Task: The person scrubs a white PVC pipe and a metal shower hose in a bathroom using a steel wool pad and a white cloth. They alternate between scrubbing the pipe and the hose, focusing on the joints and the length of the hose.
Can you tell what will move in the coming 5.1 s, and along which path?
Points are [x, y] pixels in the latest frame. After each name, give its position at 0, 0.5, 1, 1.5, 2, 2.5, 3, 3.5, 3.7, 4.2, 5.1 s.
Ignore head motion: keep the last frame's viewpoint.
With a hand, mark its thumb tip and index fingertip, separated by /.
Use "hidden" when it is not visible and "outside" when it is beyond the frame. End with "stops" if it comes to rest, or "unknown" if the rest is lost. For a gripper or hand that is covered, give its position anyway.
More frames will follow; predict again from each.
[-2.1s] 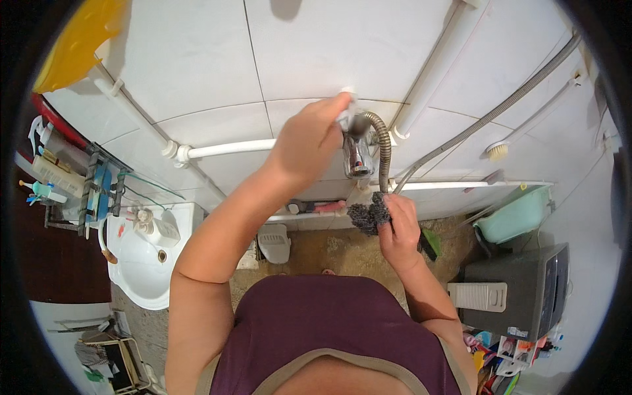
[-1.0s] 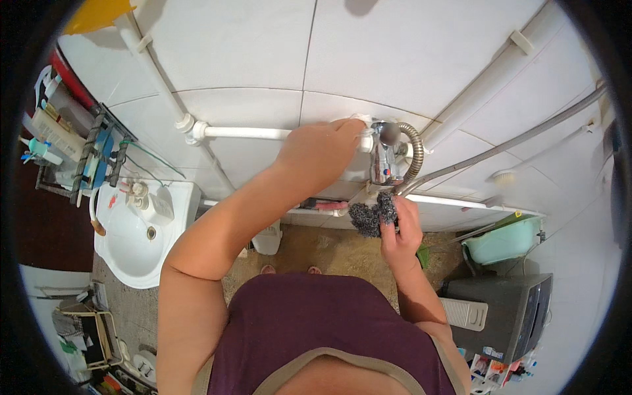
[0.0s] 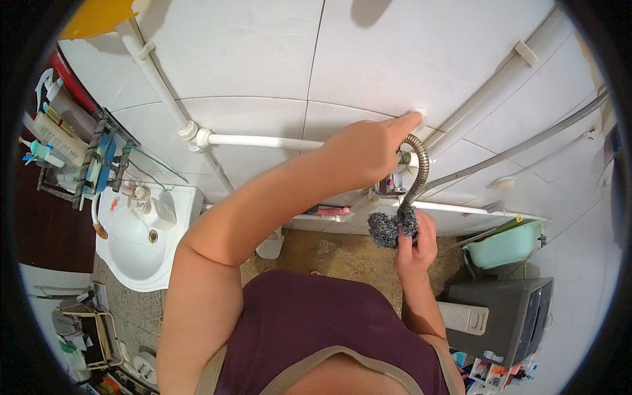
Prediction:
steel wool pad: [391, 226] [395, 232] [400, 231] [428, 236] [416, 224] [414, 231] [415, 233] [424, 226] [410, 227] [338, 247] [337, 251]
white cloth: [419, 117] [367, 125] [443, 122] [381, 121] [340, 107] [365, 130] [433, 132] [286, 140] [284, 205] [319, 223] [350, 226]
left hand: [388, 152]/[413, 122] [355, 154]/[358, 107] [445, 133]/[444, 120] [361, 148]/[372, 119] [331, 127]/[340, 106] [352, 134]/[361, 125] [435, 133]/[430, 130] [260, 134]/[268, 123] [269, 204]/[277, 195] [317, 224]/[324, 213] [330, 249]/[317, 220]
right hand: [404, 229]/[412, 211] [408, 235]/[417, 217] [413, 233]/[422, 217] [439, 239]/[449, 226] [429, 225]/[436, 211] [426, 234]/[436, 220] [426, 235]/[437, 221] [434, 228]/[445, 213] [421, 228]/[430, 211] [348, 244]/[349, 225] [347, 227]/[338, 223]

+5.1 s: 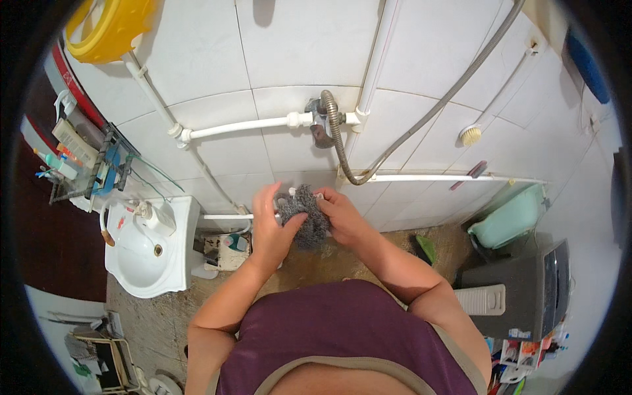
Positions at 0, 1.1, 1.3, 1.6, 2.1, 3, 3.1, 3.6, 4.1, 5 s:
steel wool pad: [304, 216] [307, 63] [332, 61] [336, 67] [310, 76] [334, 55] [301, 31] [349, 31] [349, 62] [412, 170]
white cloth: [318, 197] [382, 169] [380, 171] [364, 163] [361, 170] [355, 181] [358, 171] [405, 181] [423, 186] hidden
left hand: [299, 216]/[281, 188] [302, 83]/[319, 62] [328, 86]/[347, 72] [325, 89]/[343, 76] [292, 96]/[320, 82] [313, 61]/[333, 57] [283, 32]/[294, 21] outside [358, 78]/[355, 47] [414, 183]/[401, 134]
right hand: [315, 197]/[307, 196] [388, 173]/[387, 171] [387, 173]/[387, 171] [374, 160]/[374, 130] [344, 146]/[344, 105] [358, 148]/[357, 109] [367, 165]/[367, 129] [404, 177]/[403, 149] [422, 179]/[421, 158] [422, 163]/[405, 158]

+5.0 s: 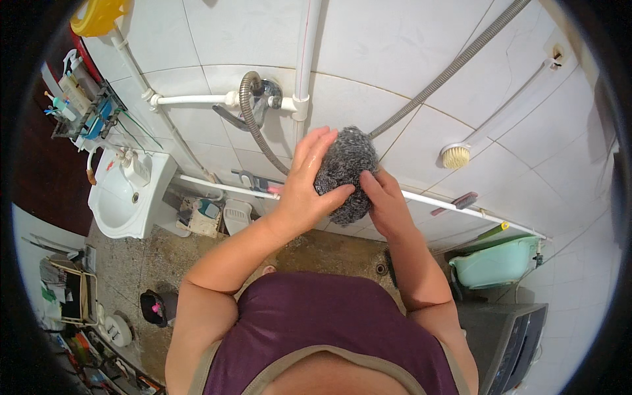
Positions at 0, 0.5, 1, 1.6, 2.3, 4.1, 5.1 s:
steel wool pad: [348, 175] [305, 177] [325, 150] [349, 105] [353, 109] [346, 93] [349, 89]
metal shower hose: [380, 129] [380, 129] [380, 129] [401, 114] [402, 109] [382, 105] [308, 140]
left hand: [346, 190]/[333, 128] [270, 176]/[312, 167] [318, 149]/[326, 138] [346, 120]/[345, 113] [338, 120]/[356, 114] [322, 108]/[340, 106] [252, 219]/[262, 218]
right hand: [365, 169]/[350, 160] [319, 162]/[310, 154] [330, 162]/[330, 136] [343, 142]/[341, 107] [338, 147]/[349, 100] [320, 134]/[322, 101] [313, 131]/[317, 99]

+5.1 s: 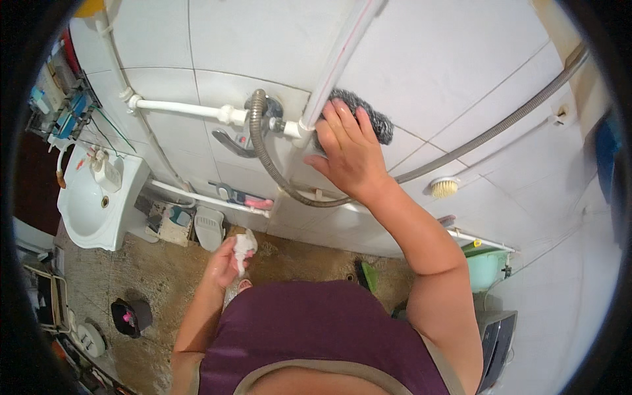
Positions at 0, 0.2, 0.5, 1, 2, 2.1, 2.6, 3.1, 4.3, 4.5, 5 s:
steel wool pad: [355, 118] [360, 131] [350, 113] [363, 127] [375, 130] [407, 150] [358, 120] [430, 160] [403, 156] [366, 130] [366, 114]
white cloth: [244, 248] [251, 240] [246, 244] [241, 238] [250, 233] [251, 231] [250, 231] [254, 229] [303, 210] [309, 210] [294, 213]
metal shower hose: [341, 201] [341, 201] [341, 201] [341, 201] [341, 201] [341, 201] [341, 201] [341, 201] [333, 208] [333, 231] [314, 211]
left hand: [233, 238]/[243, 238] [240, 230]/[250, 230] [234, 233]/[244, 232] [230, 226]/[240, 225] [238, 219]/[248, 218] [240, 219]/[250, 217] [239, 219]/[248, 219] [243, 216]/[252, 216] [305, 226]/[314, 213] [303, 221]/[306, 218] [292, 215]/[292, 216]
right hand: [311, 158]/[321, 126] [335, 171]/[345, 144] [315, 160]/[328, 135] [329, 167]/[344, 138] [348, 162]/[359, 139] [381, 173]/[394, 152] [321, 158]/[328, 125] [404, 180]/[417, 160] [380, 175]/[384, 149] [344, 157]/[343, 129] [339, 138]/[340, 112]

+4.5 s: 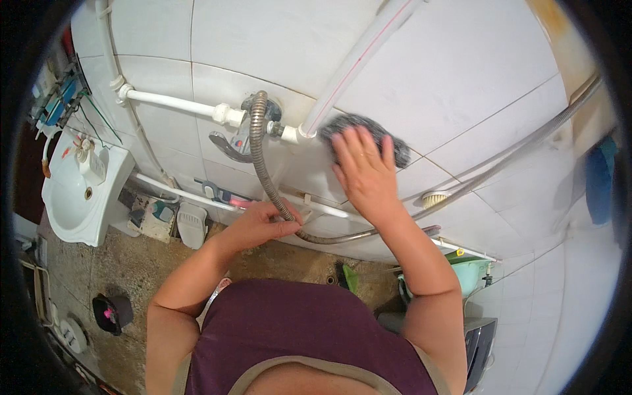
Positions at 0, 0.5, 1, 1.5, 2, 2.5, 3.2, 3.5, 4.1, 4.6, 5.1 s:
steel wool pad: [364, 139] [367, 124] [354, 135] [356, 133] [343, 150] [328, 168] [385, 114] [346, 131] [355, 148] [371, 102] [371, 95]
white cloth: [301, 216] [285, 218] [277, 220] [276, 220] [272, 221] [271, 221] [272, 224] [274, 221] [269, 220] [248, 197] [227, 173]
metal shower hose: [326, 240] [303, 219] [300, 228] [300, 232] [298, 234] [297, 234] [301, 229] [303, 224] [302, 222] [291, 224] [276, 190]
left hand: [294, 227]/[297, 224] [282, 220]/[282, 221] [275, 218]/[276, 222] [271, 220]/[272, 224] [269, 220]/[271, 222] [266, 222]/[270, 221] [269, 222]/[267, 226] [273, 224]/[273, 226] [267, 228]/[264, 229] [261, 221]/[262, 209] [215, 168]/[221, 173]
right hand: [340, 165]/[342, 136] [337, 146]/[341, 119] [326, 160]/[329, 136] [326, 153]/[333, 127] [316, 170]/[319, 146] [305, 189]/[305, 166] [354, 131]/[363, 104] [326, 154]/[324, 129] [334, 169]/[333, 147] [338, 121]/[350, 90] [341, 112]/[348, 86]

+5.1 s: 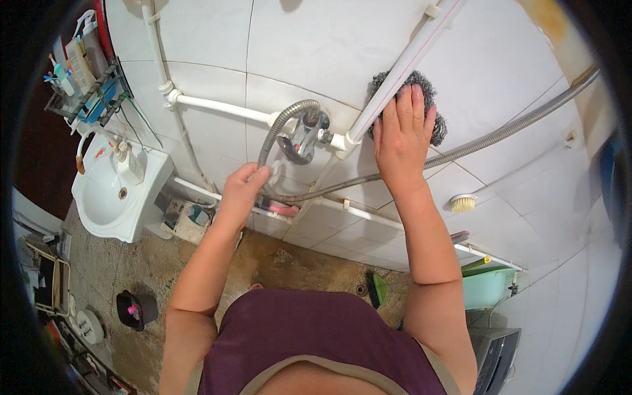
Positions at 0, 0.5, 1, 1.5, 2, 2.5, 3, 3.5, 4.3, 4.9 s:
steel wool pad: [406, 107] [398, 171] [335, 126] [331, 125] [332, 124] [331, 90] [342, 89] [334, 131] [328, 132] [324, 134]
white cloth: [275, 176] [277, 174] [261, 176] [245, 178] [247, 177] [272, 94] [329, 114] [347, 174] [371, 188] [373, 181]
left hand: [265, 170]/[269, 176] [276, 168]/[279, 177] [263, 178]/[266, 182] [239, 162]/[244, 171] [238, 161]/[242, 170] [249, 71]/[279, 67] [328, 85]/[347, 73] [346, 116]/[346, 101] [344, 103]/[333, 96] [332, 100]/[325, 95]
right hand: [381, 122]/[386, 99] [387, 183]/[387, 163] [334, 140]/[345, 118] [325, 111]/[351, 117] [327, 115]/[355, 115] [309, 114]/[339, 76] [331, 118]/[334, 97] [364, 188]/[362, 174] [386, 187]/[382, 180] [388, 179]/[384, 174]

